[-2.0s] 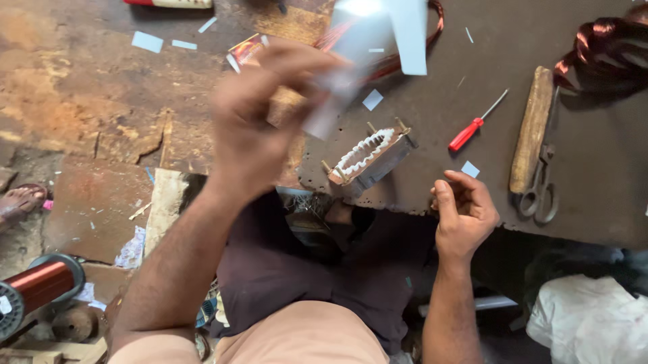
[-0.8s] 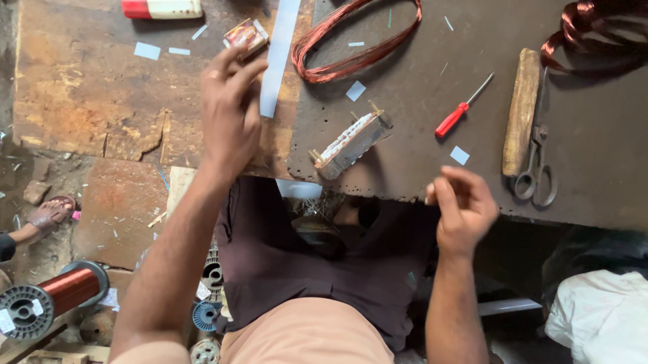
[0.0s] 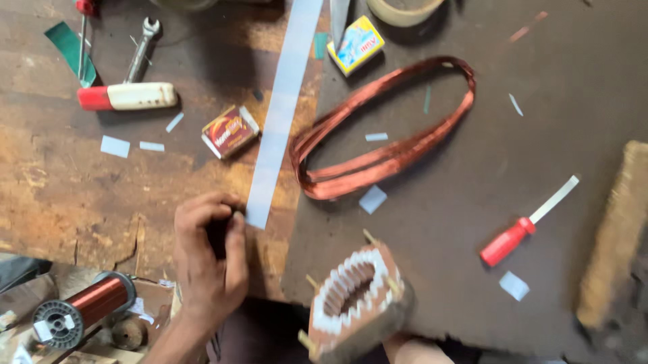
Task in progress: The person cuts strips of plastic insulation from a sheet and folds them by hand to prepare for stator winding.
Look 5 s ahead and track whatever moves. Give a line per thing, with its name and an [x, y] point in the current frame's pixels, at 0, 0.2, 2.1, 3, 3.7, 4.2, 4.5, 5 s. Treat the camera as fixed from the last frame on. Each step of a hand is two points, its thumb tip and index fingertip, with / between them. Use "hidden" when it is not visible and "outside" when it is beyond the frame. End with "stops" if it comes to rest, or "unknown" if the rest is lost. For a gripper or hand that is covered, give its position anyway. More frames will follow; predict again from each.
large translucent plastic sheet: hidden hidden [566, 261] [526, 271] outside [527, 280] [511, 277] [530, 285]
large metal scissors: [642, 295] [642, 295] [642, 295] [605, 310] [633, 333] outside outside outside
left hand: [234, 219]/[222, 208] [251, 211]/[237, 199] [431, 339]/[429, 291] [421, 345]/[437, 325] outside [403, 341]/[391, 282] [408, 360]/[413, 339] outside/[432, 350]

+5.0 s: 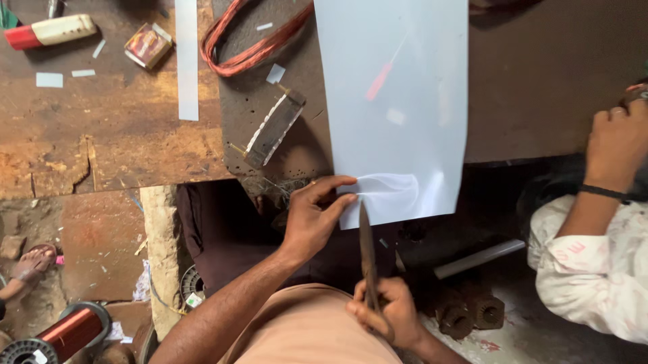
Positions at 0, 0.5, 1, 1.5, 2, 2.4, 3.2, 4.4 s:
large translucent plastic sheet: [395, 96] [379, 106] [384, 109] [383, 113] [379, 122] [380, 133] [385, 139] [384, 120]
large metal scissors: [369, 263] [363, 264] [358, 263] [358, 265] [359, 256] [357, 265] [359, 264] [355, 238]
left hand: [354, 197]/[354, 179] [349, 205]/[346, 169] [346, 209]/[346, 171] [345, 214]/[345, 175] [351, 226]/[346, 178] [344, 214]/[334, 164] [345, 203]/[337, 155] [345, 209]/[333, 153]
right hand: [352, 305]/[358, 307] [348, 306]/[354, 294] [342, 302]/[351, 294] [341, 302]/[353, 300] [343, 294]/[353, 292] [340, 300]/[352, 293] [339, 297]/[351, 296] [337, 279]/[344, 272]

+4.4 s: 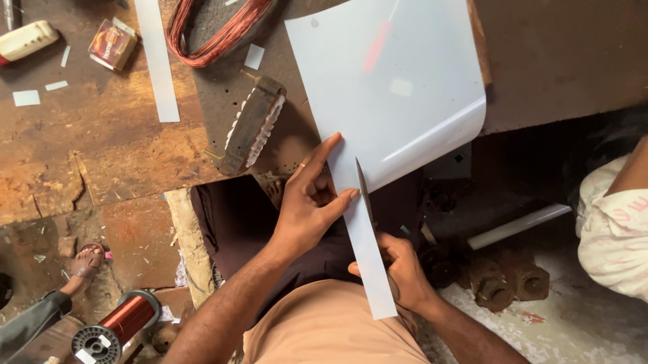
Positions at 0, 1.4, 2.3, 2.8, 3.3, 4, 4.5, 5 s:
large translucent plastic sheet: [395, 91] [397, 94] [406, 116] [410, 140] [414, 144] hidden hidden hidden
large metal scissors: [372, 222] [367, 211] [367, 206] [369, 210] [370, 215] [495, 200] outside [501, 97]
long translucent plastic strip: [362, 233] [360, 242] [357, 235] [355, 242] [354, 240] [486, 224] [420, 63] [351, 60]
left hand: [355, 196]/[338, 135] [355, 205]/[339, 143] [353, 206]/[338, 141] [355, 204]/[339, 139] [357, 211]/[339, 145] [345, 193]/[340, 186] [359, 211]/[368, 185] [356, 192]/[357, 160]
right hand: [353, 267]/[360, 260] [348, 256]/[355, 248] [349, 254]/[354, 244] [347, 255]/[351, 237] [354, 253]/[351, 240] [398, 195]/[453, 167] [391, 37]/[408, 9] [428, 143]/[428, 145]

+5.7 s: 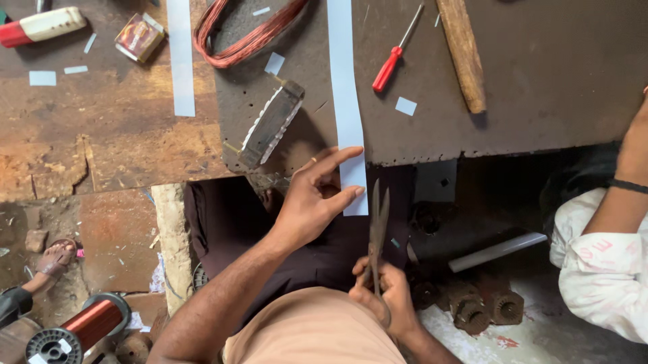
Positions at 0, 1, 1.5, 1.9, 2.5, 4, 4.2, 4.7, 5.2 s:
large metal scissors: [375, 248] [363, 252] [362, 246] [363, 239] [366, 243] [371, 230] [372, 225] stops
long translucent plastic strip: [345, 91] [342, 90] [344, 92] [346, 95] [353, 109] [363, 138] [361, 138] [363, 166] [363, 189]
left hand: [358, 193]/[361, 153] [355, 197]/[358, 146] [354, 200]/[357, 151] [358, 211]/[359, 158] [364, 220]/[364, 168] [364, 205]/[366, 148] [362, 210]/[364, 154] [364, 228]/[363, 161] [365, 210]/[366, 146]
right hand: [351, 290]/[356, 275] [338, 291]/[352, 287] [337, 285]/[352, 280] [339, 280]/[353, 273] [339, 276]/[355, 274] [342, 265]/[352, 260] [341, 263]/[351, 255] [341, 262]/[350, 249] [340, 265]/[352, 257]

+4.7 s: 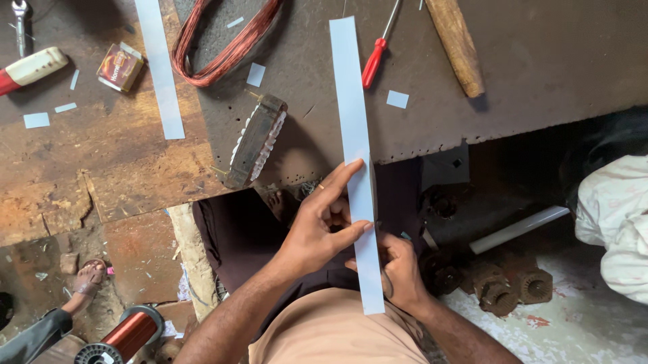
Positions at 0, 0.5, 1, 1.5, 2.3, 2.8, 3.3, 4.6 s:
large metal scissors: [377, 222] [377, 221] [376, 220] [377, 222] [380, 217] [382, 219] [384, 214] [539, 177]
long translucent plastic strip: [358, 167] [360, 191] [361, 200] [362, 207] [367, 230] [366, 236] [368, 246] [452, 159]
left hand: [366, 230]/[359, 162] [366, 212]/[360, 147] [366, 223]/[360, 156] [361, 195]/[358, 135] [369, 227]/[365, 154] [369, 198]/[363, 132] [371, 217]/[368, 150] [349, 232]/[353, 222]
right hand: [350, 264]/[358, 249] [348, 267]/[360, 258] [349, 267]/[357, 254] [350, 266]/[361, 262] [355, 257]/[359, 236] [351, 264]/[363, 257] [357, 253]/[360, 239] [445, 189]/[475, 157]

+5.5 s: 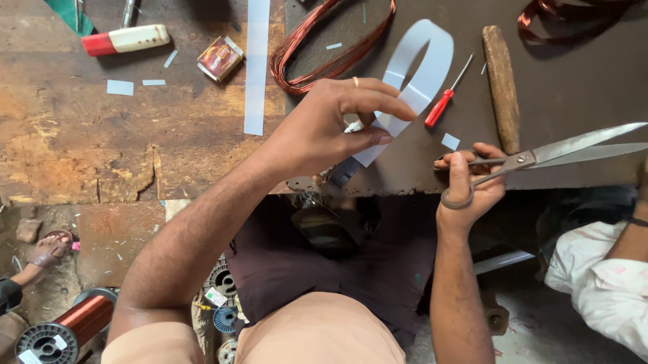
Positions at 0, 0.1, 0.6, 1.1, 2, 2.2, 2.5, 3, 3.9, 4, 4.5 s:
large metal scissors: [523, 160] [524, 158] [523, 162] [513, 163] [396, 200] [397, 200] [394, 198] stops
long translucent plastic strip: [430, 35] [435, 40] [432, 40] [230, 148] [344, 172] [343, 173] [342, 170] [347, 169] [355, 167] stops
left hand: [389, 141]/[416, 115] [386, 140]/[412, 116] [389, 142]/[414, 116] [295, 238]/[280, 211] [417, 157]/[415, 144] [418, 157]/[416, 143] [418, 154]/[415, 141] [420, 156]/[415, 143] [417, 148]/[421, 138] stops
right hand: [459, 157]/[480, 147] [459, 155]/[480, 145] [458, 158]/[478, 145] [449, 158]/[468, 144] [368, 234]/[382, 225] [369, 232]/[382, 225] [367, 230]/[379, 229] [368, 230]/[383, 221] [368, 228]/[379, 224] stops

